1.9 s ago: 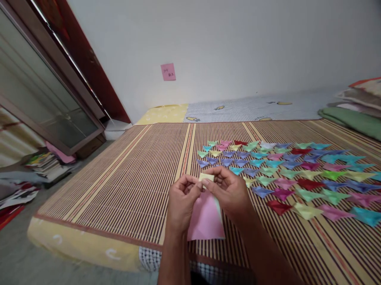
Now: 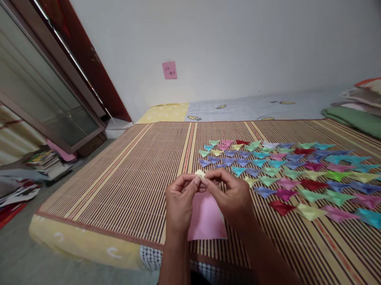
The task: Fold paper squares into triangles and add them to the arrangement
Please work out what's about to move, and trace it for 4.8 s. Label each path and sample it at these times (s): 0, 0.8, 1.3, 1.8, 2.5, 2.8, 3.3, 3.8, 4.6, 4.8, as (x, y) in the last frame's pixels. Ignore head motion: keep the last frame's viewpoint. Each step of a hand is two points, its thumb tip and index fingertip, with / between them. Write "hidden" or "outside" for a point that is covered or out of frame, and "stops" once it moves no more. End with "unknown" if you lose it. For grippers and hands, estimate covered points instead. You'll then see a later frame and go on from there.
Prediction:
pale yellow folded paper: (200, 174) (201, 174) (202, 177) (202, 178) (210, 191) outside hidden hidden hidden hidden
left hand: (200, 177)/(201, 178) (200, 178)/(198, 179) (204, 178)/(201, 178) (202, 178)/(199, 181) (213, 190)/(210, 200) outside unknown
right hand: (204, 179)/(205, 181) (205, 178)/(205, 183) (206, 178)/(207, 178) (204, 178)/(204, 183) (213, 192)/(216, 204) outside unknown

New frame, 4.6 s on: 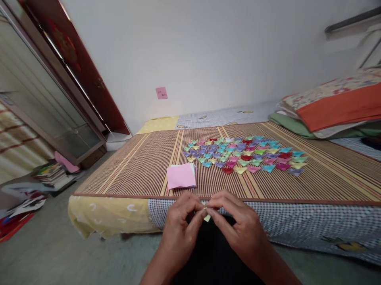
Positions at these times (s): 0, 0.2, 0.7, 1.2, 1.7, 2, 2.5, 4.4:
pale yellow folded paper: (207, 215) (208, 215) (209, 216) (205, 209) (205, 206) (206, 209) (204, 202) (204, 208)
left hand: (206, 208)/(208, 220) (208, 207)/(209, 218) (208, 209)/(209, 220) (203, 204)/(207, 211) (200, 203)/(205, 209) (201, 205)/(206, 210) (200, 203)/(202, 203) unknown
right hand: (211, 207)/(208, 212) (214, 204)/(213, 214) (215, 206)/(214, 215) (221, 201)/(218, 210) (221, 206)/(210, 210) (215, 204)/(212, 212) (214, 199)/(212, 199) (211, 206)/(213, 216)

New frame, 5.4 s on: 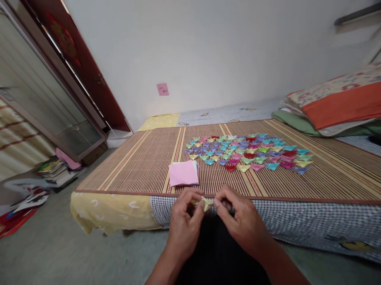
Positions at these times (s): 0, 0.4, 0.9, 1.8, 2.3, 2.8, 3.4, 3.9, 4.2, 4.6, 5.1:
pale yellow folded paper: (207, 203) (207, 200) (210, 200) (214, 199) (209, 202) (208, 202) (208, 203) stops
left hand: (203, 200)/(207, 206) (203, 203)/(210, 206) (205, 204)/(213, 206) (210, 200)/(205, 185) (215, 199)/(216, 201) (218, 202)/(218, 200) (214, 199)/(218, 206) (211, 198)/(217, 206) (212, 198)/(218, 210) (207, 194)/(215, 199) (216, 205)/(218, 214)
right hand: (218, 200)/(218, 210) (215, 204)/(213, 205) (217, 201)/(216, 205) (223, 198)/(223, 203) (218, 201)/(220, 207) (218, 203)/(217, 205) (219, 202)/(214, 207) stops

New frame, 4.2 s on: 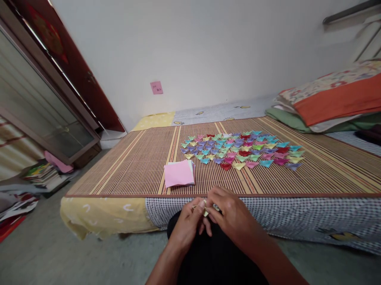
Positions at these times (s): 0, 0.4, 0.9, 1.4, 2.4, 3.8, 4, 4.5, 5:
pale yellow folded paper: (205, 208) (206, 208) (203, 207) (205, 208) (210, 210) (205, 220) (204, 216) (210, 212) (282, 170)
left hand: (207, 199)/(214, 210) (202, 195)/(211, 199) (211, 206)/(214, 215) (210, 205)/(213, 201) (210, 202)/(213, 200) (195, 196)/(217, 208) (194, 195)/(213, 208) (199, 192)/(218, 202) (192, 213)/(194, 210)
right hand: (207, 203)/(211, 211) (210, 201)/(212, 210) (210, 203)/(209, 210) (210, 202)/(210, 209) (213, 202)/(213, 213) (214, 213)/(210, 217) (213, 218)/(208, 218) (216, 210)/(213, 216) (287, 169)/(287, 173)

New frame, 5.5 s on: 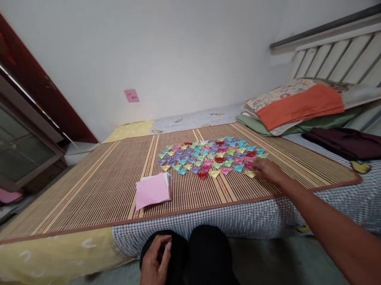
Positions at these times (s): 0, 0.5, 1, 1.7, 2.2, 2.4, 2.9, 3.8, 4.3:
pink paper square: (152, 191) (152, 191) (152, 191) (152, 191) (149, 192) (162, 198) (164, 240) (174, 263) (174, 272)
left hand: (171, 243)/(173, 239) (172, 241)/(173, 238) (172, 241)/(174, 239) (176, 243)/(181, 242) (172, 245)/(179, 245) (161, 240)/(171, 239) (161, 244)/(170, 238) (149, 263)/(151, 269) (151, 267)/(158, 258)

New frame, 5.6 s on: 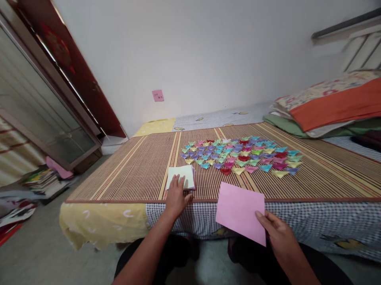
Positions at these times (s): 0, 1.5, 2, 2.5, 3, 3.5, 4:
pink paper square: (241, 211) (212, 194) (199, 181) (191, 178) (185, 177) hidden hidden
stack of colored paper squares: (181, 177) (179, 173) (175, 173) (176, 170) (176, 168) (182, 176) (182, 175)
left hand: (187, 194)/(185, 178) (177, 178)/(175, 177) (174, 177)/(173, 175) unknown
right hand: (252, 212)/(252, 213) (220, 191)/(222, 195) (205, 176)/(205, 175) (196, 172)/(198, 170) (189, 171)/(191, 168) (205, 181)/(202, 179) (211, 191)/(209, 190)

